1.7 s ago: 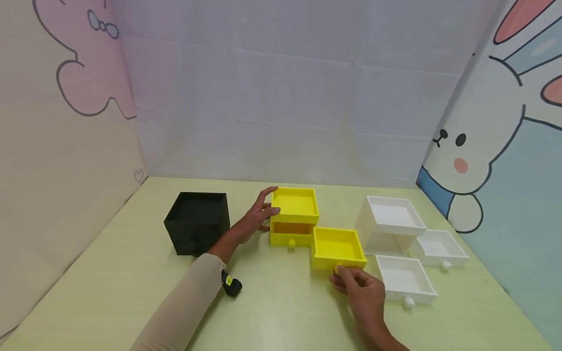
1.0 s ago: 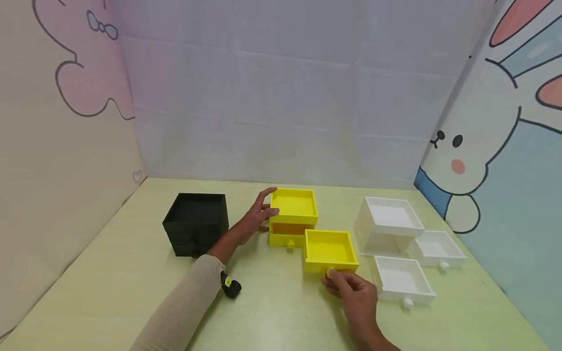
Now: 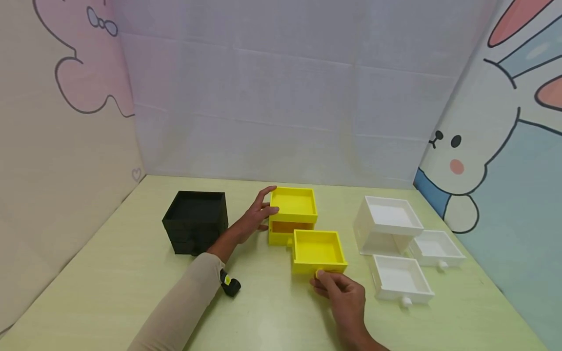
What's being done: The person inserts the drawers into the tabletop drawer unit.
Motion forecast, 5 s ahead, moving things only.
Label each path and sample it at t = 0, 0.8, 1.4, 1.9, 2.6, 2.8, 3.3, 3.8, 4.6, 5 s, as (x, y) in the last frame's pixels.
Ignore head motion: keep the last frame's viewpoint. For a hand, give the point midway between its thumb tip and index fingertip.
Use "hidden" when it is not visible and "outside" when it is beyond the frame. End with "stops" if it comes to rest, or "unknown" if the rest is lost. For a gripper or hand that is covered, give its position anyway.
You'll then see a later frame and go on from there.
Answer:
yellow drawer with knob: (319, 252) (308, 251) (298, 250) (294, 247) (294, 244) (294, 244) (293, 244) (293, 242) stops
right hand: (317, 273) (305, 273) (295, 271) (292, 268) (291, 265) (291, 265) (291, 265) (290, 264) (287, 260) (286, 259)

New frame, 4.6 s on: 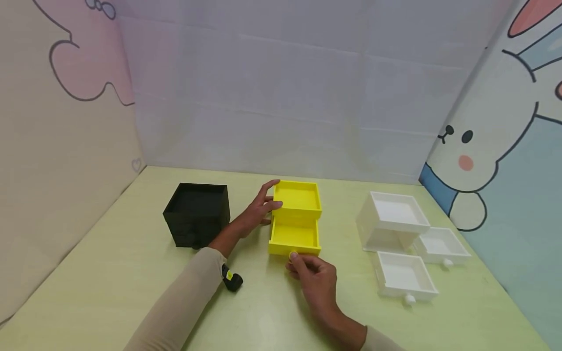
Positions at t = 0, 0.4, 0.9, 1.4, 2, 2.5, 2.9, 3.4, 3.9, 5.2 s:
right hand: (289, 256) (289, 255) (289, 253) (289, 252) (289, 252) (291, 251) (293, 249) (294, 244) (293, 241) (293, 236)

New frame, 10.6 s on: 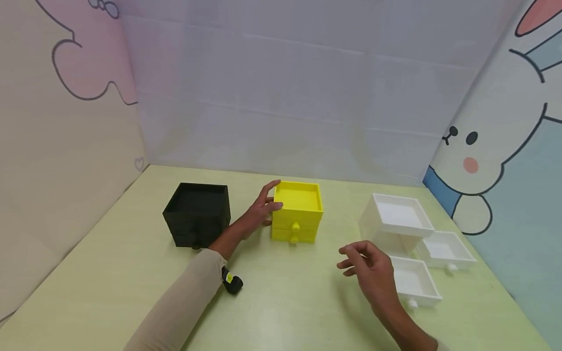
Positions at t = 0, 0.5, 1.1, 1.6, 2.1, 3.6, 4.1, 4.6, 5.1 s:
white drawer with knob: (411, 281) (411, 281) (411, 281) (411, 281) (411, 281) (406, 272) stops
left hand: (279, 192) (279, 190) (282, 185) (304, 174) (339, 173) (387, 204) (382, 205) stops
right hand: (344, 249) (368, 257) (385, 265) (400, 272) (412, 279) (410, 303) (406, 303) (406, 303) (402, 298)

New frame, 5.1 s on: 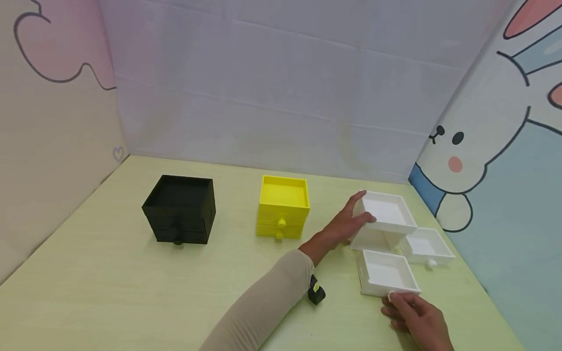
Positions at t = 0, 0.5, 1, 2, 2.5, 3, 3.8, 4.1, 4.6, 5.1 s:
white drawer with knob: (388, 273) (388, 273) (387, 273) (386, 272) (385, 267) (380, 261) (379, 257) (379, 256) (378, 254) (377, 251)
right hand: (385, 295) (385, 295) (386, 295) (386, 294) (386, 290) (381, 284) (378, 277) (378, 276) (376, 273) (375, 270)

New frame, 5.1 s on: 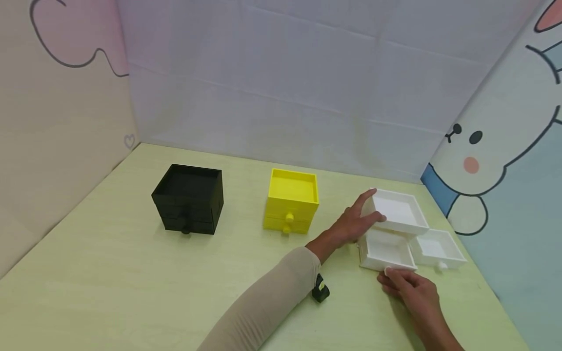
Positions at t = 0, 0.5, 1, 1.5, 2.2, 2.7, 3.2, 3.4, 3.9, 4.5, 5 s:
right hand: (383, 270) (383, 268) (383, 266) (383, 264) (382, 259) (382, 258) (382, 257) (382, 256) (383, 254) stops

